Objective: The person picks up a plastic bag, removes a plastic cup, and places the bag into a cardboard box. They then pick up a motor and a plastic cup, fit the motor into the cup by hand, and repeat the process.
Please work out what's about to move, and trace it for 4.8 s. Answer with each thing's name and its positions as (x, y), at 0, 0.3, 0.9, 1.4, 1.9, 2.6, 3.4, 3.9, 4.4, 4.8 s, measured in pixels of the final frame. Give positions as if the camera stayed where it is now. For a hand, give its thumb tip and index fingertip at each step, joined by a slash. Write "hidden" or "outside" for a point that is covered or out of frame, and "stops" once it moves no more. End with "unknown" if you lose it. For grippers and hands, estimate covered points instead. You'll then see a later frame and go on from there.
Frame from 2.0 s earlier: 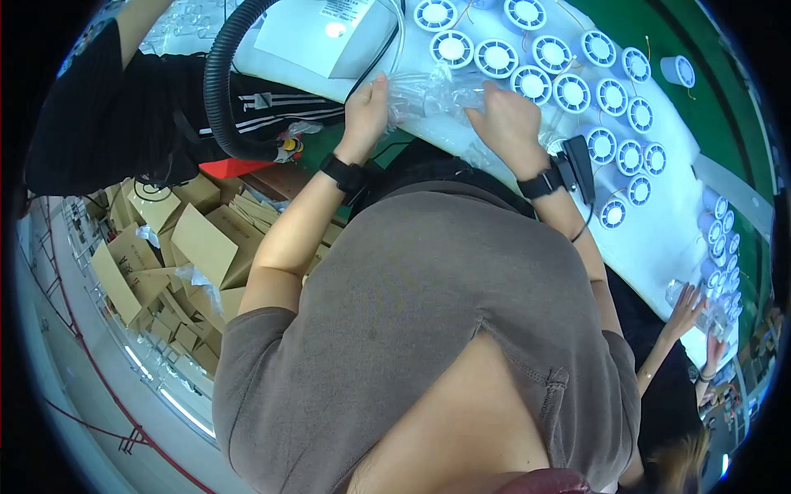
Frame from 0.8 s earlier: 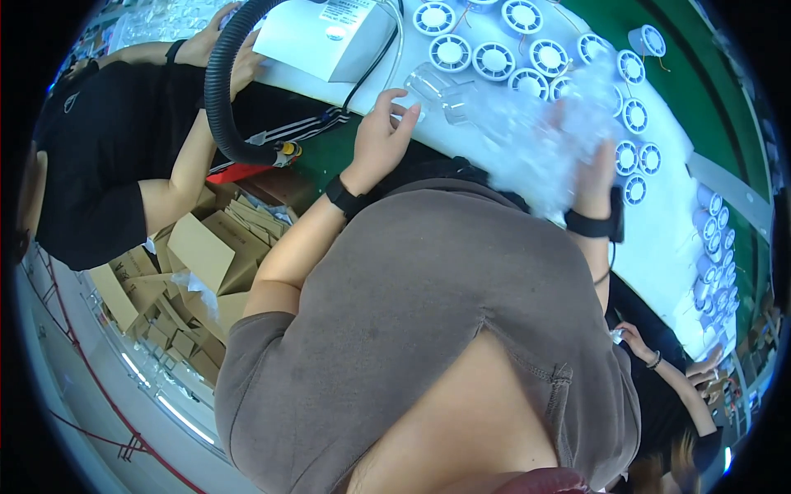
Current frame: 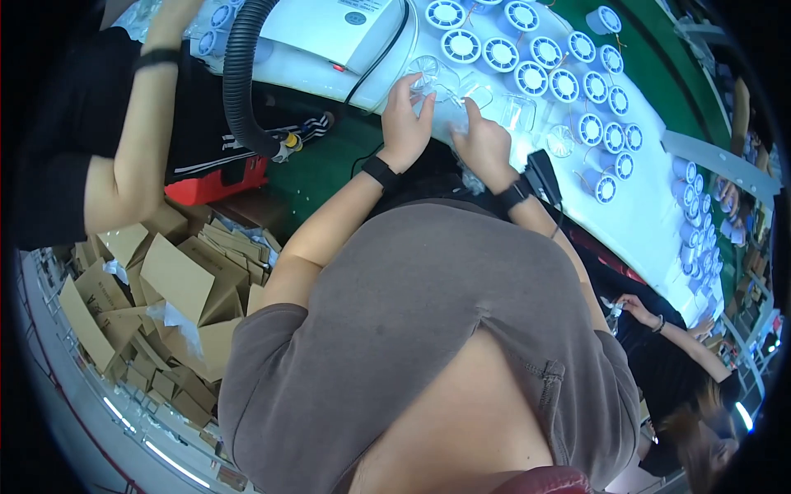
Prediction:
crumpled clear plastic bags: (470, 175) (475, 138) hidden hidden hidden (174, 355) hidden hidden hidden hidden
clear plastic cup: hidden hidden hidden hidden hidden hidden (328, 368) (362, 375) (326, 385) (337, 379)
clear plastic cup: hidden hidden hidden hidden hidden hidden hidden hidden (323, 398) (331, 382)
crumpled clear plastic bags: hidden hidden hidden hidden hidden hidden (328, 368) (362, 375) (326, 385) (335, 380)
left hand: (438, 98)/(418, 78) (439, 110)/(421, 83) (394, 126)/(436, 117) (287, 302)/(288, 302) (278, 378)/(259, 361) (274, 392)/(265, 369) (361, 377)/(350, 368) (372, 382)/(360, 377) (334, 395)/(315, 383) (351, 392)/(334, 376)
right hand: (458, 130)/(465, 121) (488, 110)/(481, 109) (419, 166)/(411, 151) (315, 341)/(289, 344) (291, 386)/(284, 382) (176, 352)/(170, 357) (334, 367)/(326, 371) (323, 379)/(323, 382) (314, 397)/(313, 397) (312, 388)/(310, 389)

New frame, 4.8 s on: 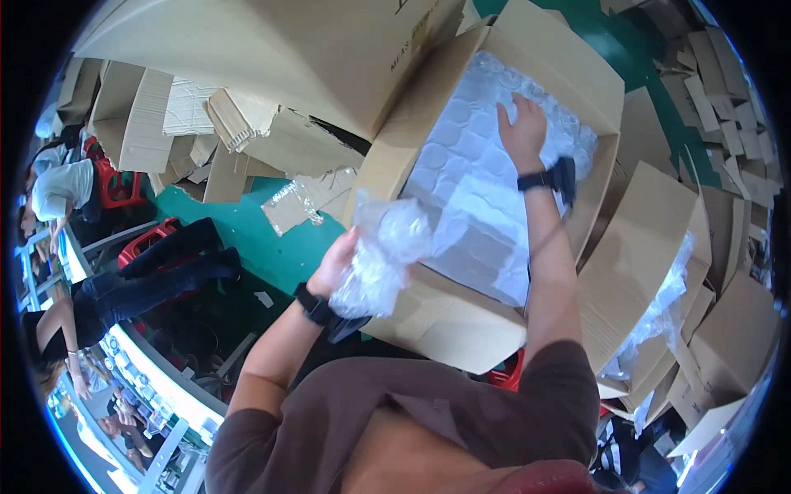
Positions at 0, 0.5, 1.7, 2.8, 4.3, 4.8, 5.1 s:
clear plastic cup: (367, 284) (292, 324) hidden hidden hidden hidden hidden
clear plastic cup: (402, 228) (259, 290) hidden hidden (193, 448) (184, 440) (182, 430)
clear plastic cup: hidden (495, 196) hidden hidden (199, 427) stops
crumpled clear plastic bags: (381, 257) (287, 304) (187, 414) (191, 411) (201, 442) (188, 428) (192, 423)
left hand: (346, 219)/(399, 224) (263, 291)/(289, 271) (188, 411)/(196, 424) (198, 428)/(200, 426) (206, 447)/(201, 443) (196, 442)/(198, 432) (191, 427)/(201, 426)
right hand: (503, 105)/(510, 101) (505, 189)/(486, 177) (186, 415)/(186, 407) (188, 412)/(191, 416) (198, 435)/(193, 440) (182, 428)/(187, 426) (188, 418)/(191, 418)

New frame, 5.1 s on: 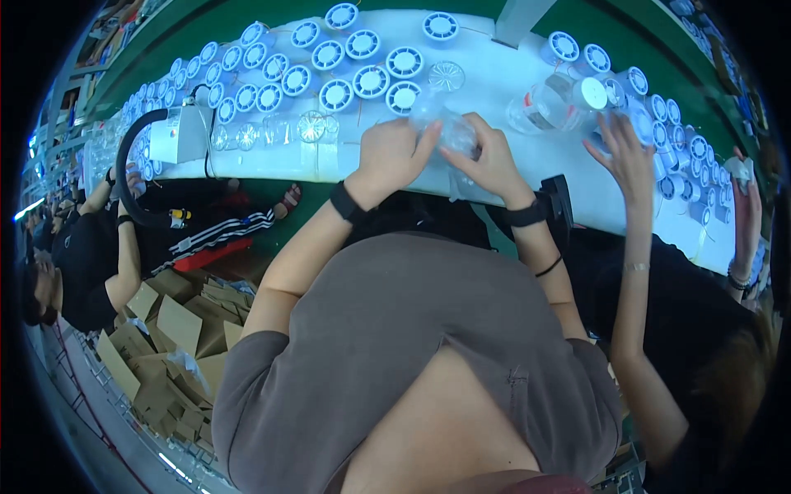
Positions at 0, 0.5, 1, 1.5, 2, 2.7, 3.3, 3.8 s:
clear plastic cup: hidden (435, 79) (486, 91) (461, 120) (480, 142) hidden hidden hidden
clear plastic cup: (457, 133) (473, 178) stops
crumpled clear plastic bags: (445, 130) (436, 101) (476, 88) (457, 123) (393, 167) (485, 140) (476, 134) (477, 113)
left hand: (438, 135)/(412, 143) (437, 94)/(439, 91) (473, 103)/(465, 87) (454, 137)/(455, 109) (369, 141)/(389, 124) (466, 140)/(476, 121) (468, 116)/(463, 82) (480, 127)/(477, 97)
right hand: (447, 156)/(453, 130) (442, 149)/(470, 95) (442, 125)/(457, 101) (464, 119)/(459, 121) (500, 109)/(488, 94) (507, 138)/(503, 126) (475, 134)/(475, 122) (478, 103)/(472, 81)

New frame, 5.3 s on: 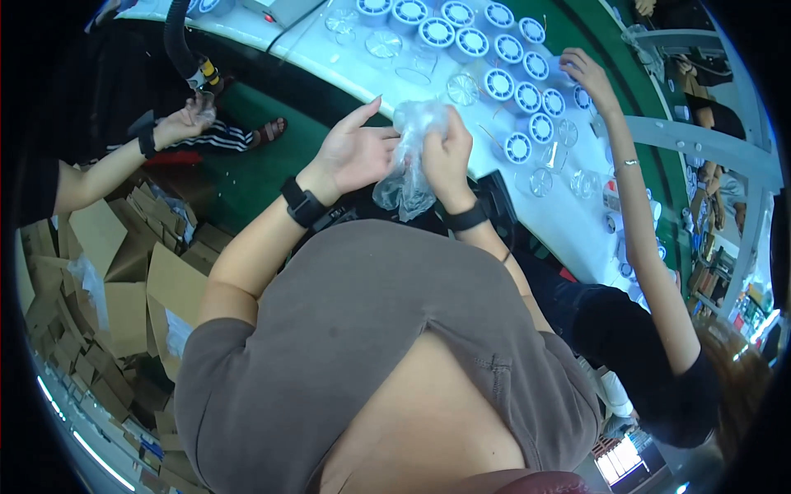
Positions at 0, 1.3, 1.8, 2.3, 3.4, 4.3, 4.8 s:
crumpled clear plastic bags: (412, 158) (186, 311) (107, 331) hidden hidden hidden hidden
clear plastic cup: hidden hidden hidden hidden (147, 323) (460, 106) (564, 196)
clear plastic cup: hidden hidden hidden hidden (184, 305) (393, 159) (434, 166)
crumpled clear plastic bags: hidden hidden hidden hidden (182, 304) (394, 157) (434, 166)
left hand: (386, 103)/(421, 124) (175, 309)/(178, 298) (113, 325)/(102, 355) (222, 402)/(220, 389) (166, 317)/(164, 293) (416, 115)/(434, 140) (488, 135)/(480, 172)
right hand: (425, 135)/(420, 109) (187, 309)/(175, 318) (102, 323)/(95, 320) (130, 332)/(125, 335) (167, 300)/(158, 305) (438, 141)/(439, 109) (582, 215)/(556, 193)

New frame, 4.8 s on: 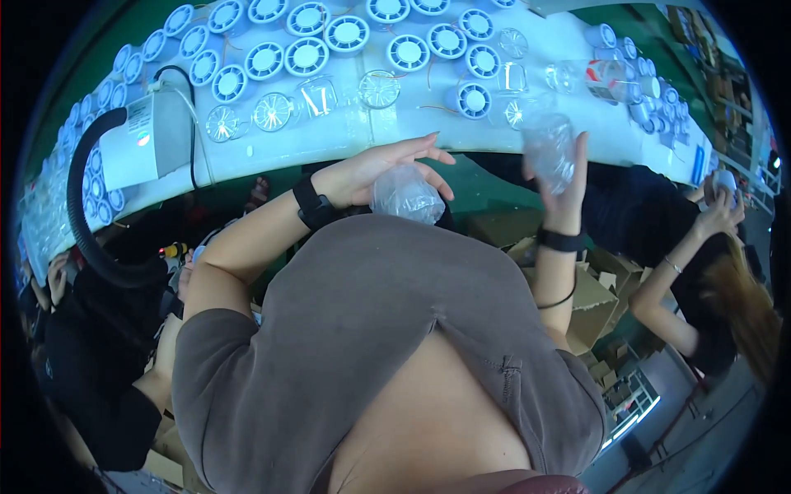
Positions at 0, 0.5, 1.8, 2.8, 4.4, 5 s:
clear plastic cup: (549, 151) (557, 77) stops
clear plastic cup: (407, 195) (416, 170) (544, 103) hidden hidden hidden
crumpled clear plastic bags: (407, 195) (422, 166) (550, 106) (581, 142) (216, 446) hidden
left hand: (434, 132)/(453, 162) (440, 103)/(464, 134) (526, 80)/(539, 91) (540, 93)/(547, 129) (493, 293)/(480, 278) (481, 303)/(469, 292)
right hand: (580, 134)/(541, 122) (576, 98)/(573, 100) (548, 112)/(566, 91) (623, 154)/(611, 157) (212, 458)/(203, 460) (469, 391)/(461, 388)

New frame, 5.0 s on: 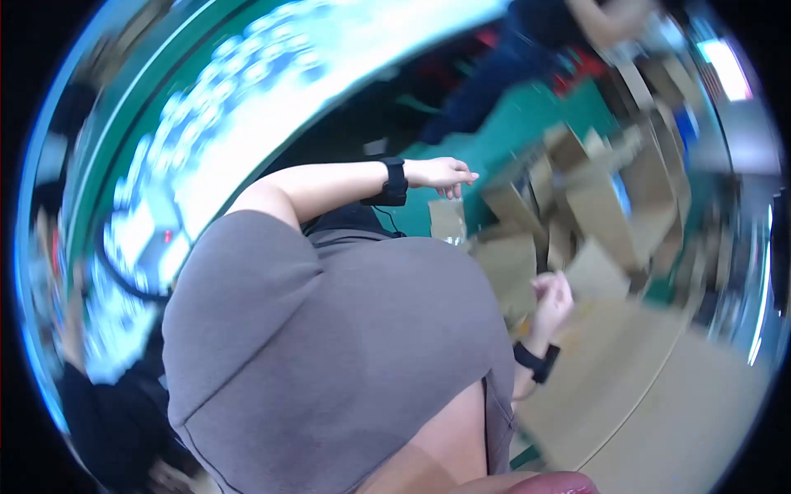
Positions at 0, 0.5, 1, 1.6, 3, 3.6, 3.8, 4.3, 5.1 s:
clear plastic cup: hidden (379, 27) (380, 19) (377, 21) (335, 13) (227, 131) (223, 136) (222, 129) (232, 281)
white cylindrical motor: (310, 53) (310, 53) (310, 53) (310, 53) (266, 207) (238, 289) (237, 285) (238, 292) (357, 359)
left hand: (475, 181)/(466, 190) (265, 106)/(281, 109) (338, 48)/(337, 52) (348, 36)/(322, 37) (260, 218)/(261, 195) (242, 299)/(240, 283) (238, 297)/(238, 282) (236, 280)/(219, 305) (356, 378)/(353, 364)
right hand: (556, 286)/(544, 290) (382, 35)/(377, 13) (381, 15)/(373, 12) (376, 30)/(371, 3) outside/(314, 32) (221, 114)/(220, 157) (216, 118)/(218, 160) (214, 118)/(221, 151) (223, 277)/(230, 291)

